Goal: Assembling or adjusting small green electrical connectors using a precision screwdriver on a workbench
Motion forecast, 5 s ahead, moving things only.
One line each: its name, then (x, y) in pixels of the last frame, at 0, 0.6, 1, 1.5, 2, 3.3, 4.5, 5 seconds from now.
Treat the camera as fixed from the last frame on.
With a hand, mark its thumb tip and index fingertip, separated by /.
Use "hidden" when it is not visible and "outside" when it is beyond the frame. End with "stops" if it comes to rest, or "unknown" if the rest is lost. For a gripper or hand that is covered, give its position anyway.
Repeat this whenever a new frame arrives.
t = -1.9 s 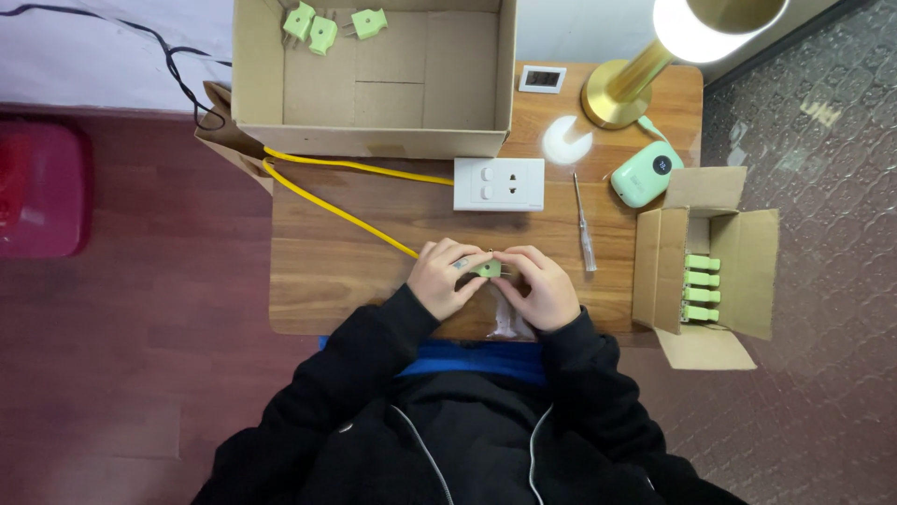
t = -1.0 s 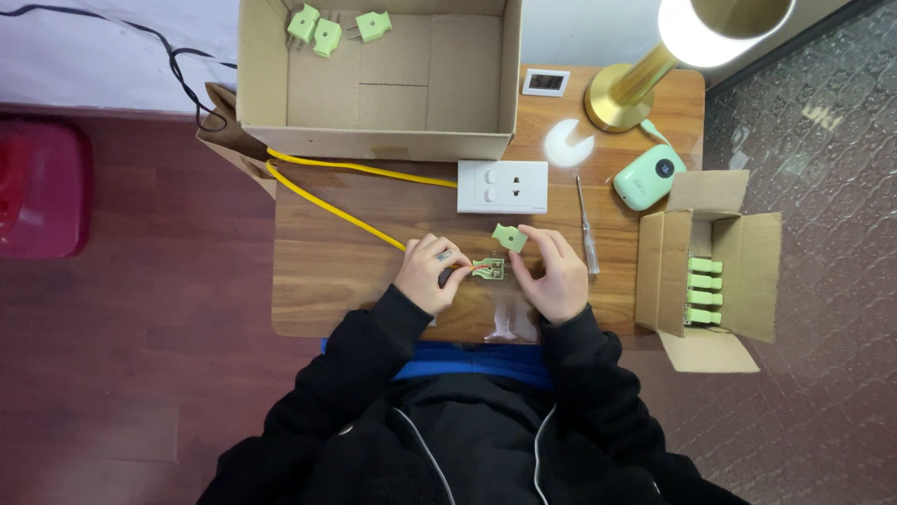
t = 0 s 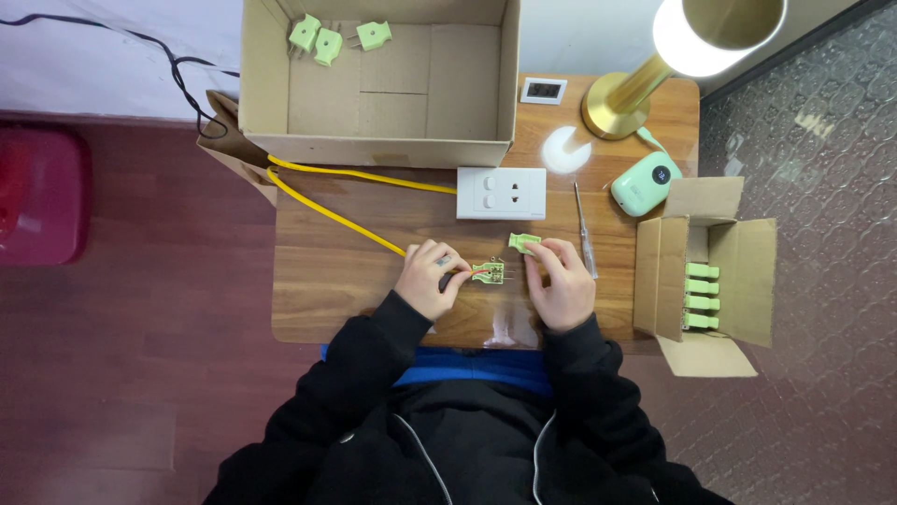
yellow cable: (343, 222) (344, 222) (342, 222) (342, 220) (343, 221) (341, 220) (371, 220) (376, 220)
left hand: (471, 273)/(466, 273) (472, 273)/(466, 273) (470, 273)/(465, 273) (471, 272)/(464, 272) (470, 272)/(464, 272) (447, 272)/(458, 271) (474, 245)/(481, 239) (487, 282)/(487, 257)
right hand: (532, 255)/(527, 247) (509, 268)/(506, 269) (519, 265)/(518, 264) (526, 261)/(523, 259) (507, 277)/(508, 276) (501, 279)/(503, 260) (500, 279)/(501, 261) (507, 272)/(507, 257)

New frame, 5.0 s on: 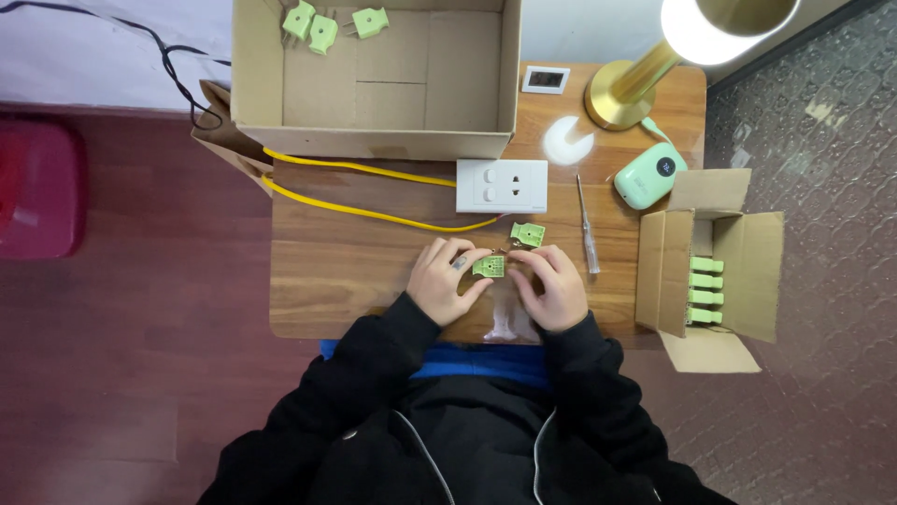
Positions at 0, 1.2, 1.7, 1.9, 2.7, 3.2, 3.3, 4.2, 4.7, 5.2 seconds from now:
green plug cover: (528, 234) (528, 234) (528, 234) (528, 234) (528, 234) (528, 234) (528, 234) (530, 247) (528, 247) (492, 264)
right hand: (509, 269)/(509, 253) (509, 268)/(507, 264) (523, 258)/(519, 251) (527, 253)/(525, 250) (511, 260)/(510, 258) (502, 266)/(503, 263) (508, 263)/(506, 256) (536, 253)/(539, 237) (528, 258)/(537, 236) (500, 278)/(499, 254)

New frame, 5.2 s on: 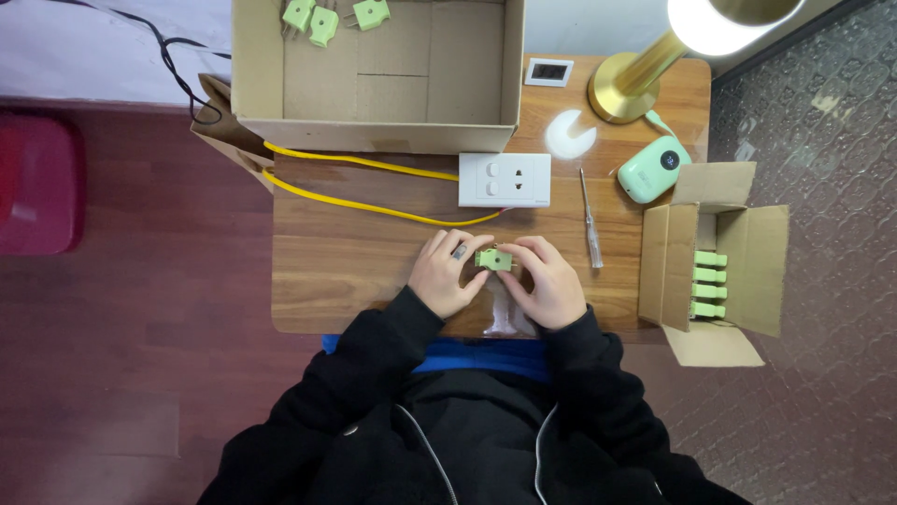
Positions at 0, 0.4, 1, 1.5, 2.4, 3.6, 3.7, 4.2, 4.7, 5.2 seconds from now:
green plug body: (492, 261) (494, 261) (496, 266) (497, 268) (495, 268) (496, 263) (497, 265) (495, 263) (482, 230) (490, 230)
left hand: (486, 275)/(492, 238) (486, 275)/(492, 244) (491, 272)/(494, 255) (492, 273)/(493, 272) (495, 243)/(484, 242) (490, 277)/(485, 266) (487, 276)/(485, 266) (480, 274)/(497, 260) (466, 236)/(480, 224) (482, 241)/(486, 225)
right hand: (502, 272)/(502, 248) (499, 271)/(498, 249) (503, 275)/(500, 258) (507, 277)/(509, 264) (501, 276)/(504, 255) (500, 273)/(506, 255) (500, 273)/(506, 255) (513, 264)/(514, 247) (512, 249)/(508, 245) (514, 239)/(511, 245)

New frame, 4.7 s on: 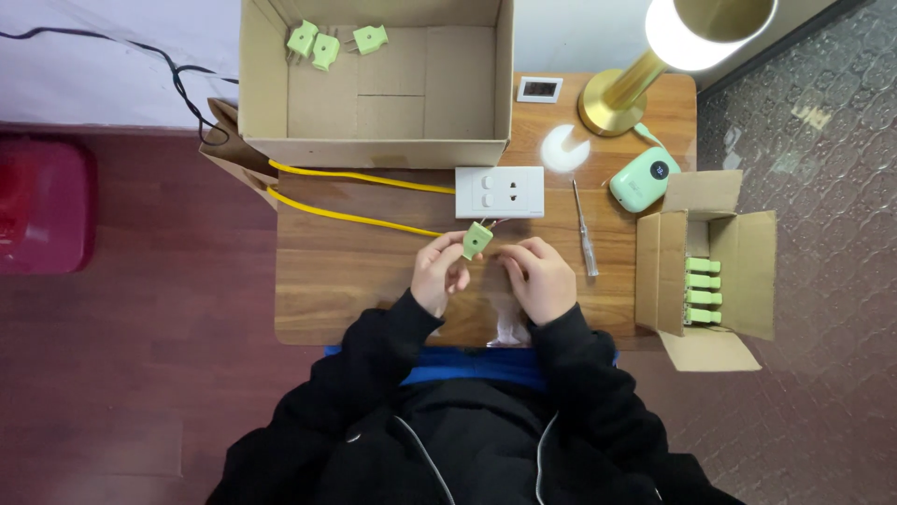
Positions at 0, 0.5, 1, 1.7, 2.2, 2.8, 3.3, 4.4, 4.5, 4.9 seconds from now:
clear-handled screwdriver: (583, 231) (583, 231) (583, 231) (582, 233) (597, 239) (524, 281) (525, 281) (522, 270) stops
left hand: (461, 246)/(475, 234) (477, 250)/(481, 235) stops
right hand: (506, 257)/(502, 254) (507, 248)/(505, 254) (495, 241)/(493, 245) (575, 251)/(589, 236) (594, 247)/(608, 253) (533, 296)/(532, 288) (538, 289)/(538, 286) (538, 277)/(529, 267) stops

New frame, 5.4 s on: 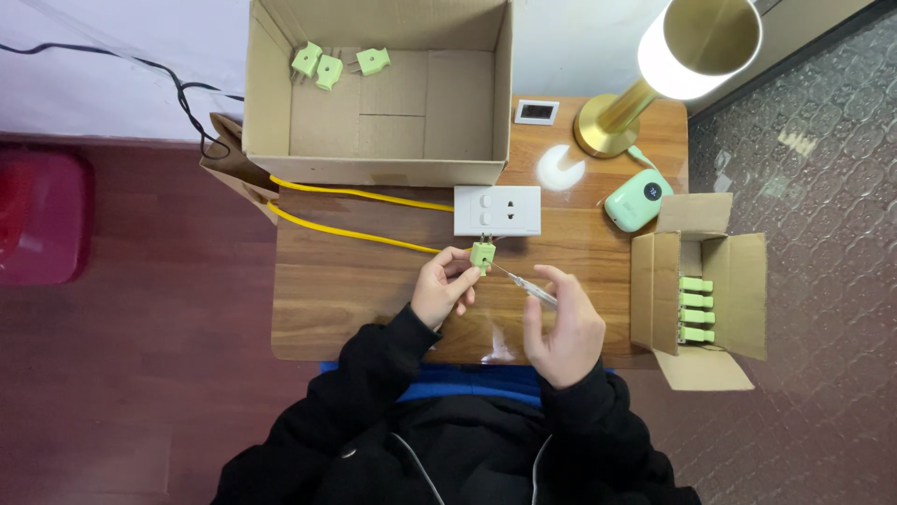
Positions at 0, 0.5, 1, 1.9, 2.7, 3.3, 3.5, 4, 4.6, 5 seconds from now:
right hand: (532, 294)/(534, 268) (538, 297)/(525, 277) (534, 291)/(528, 284) (533, 289)/(522, 278) (532, 288)/(536, 289) (536, 293)/(543, 288) (535, 291)/(540, 285) (529, 285)/(544, 300) (536, 290)/(541, 291) (528, 289)/(540, 299)

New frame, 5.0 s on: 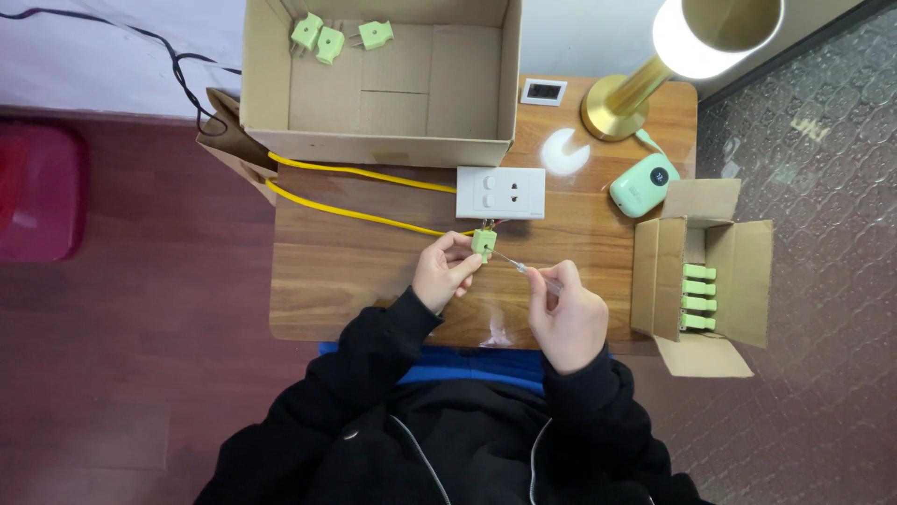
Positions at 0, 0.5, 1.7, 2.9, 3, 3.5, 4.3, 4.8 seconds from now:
green plug body: (484, 244) (484, 243) (488, 241) (518, 214) (570, 202) (585, 213) (606, 230) hidden
clear-handled screwdriver: (524, 269) (527, 269) (534, 268) (510, 267) (500, 267) (417, 232) (506, 281) (553, 315)
left hand: (482, 256)/(480, 244) (483, 256)/(481, 242) (485, 256)/(483, 241) (525, 234)/(517, 214) (570, 219)/(555, 199) (559, 207)/(563, 196) (542, 226)/(536, 215) (369, 149)/(367, 149)
right hand: (530, 273)/(542, 283) (535, 271)/(539, 279) (546, 270)/(547, 272) (499, 261)/(509, 250) (490, 262)/(500, 249) (486, 268)/(498, 262) (496, 274)/(502, 252) (567, 330)/(572, 318)

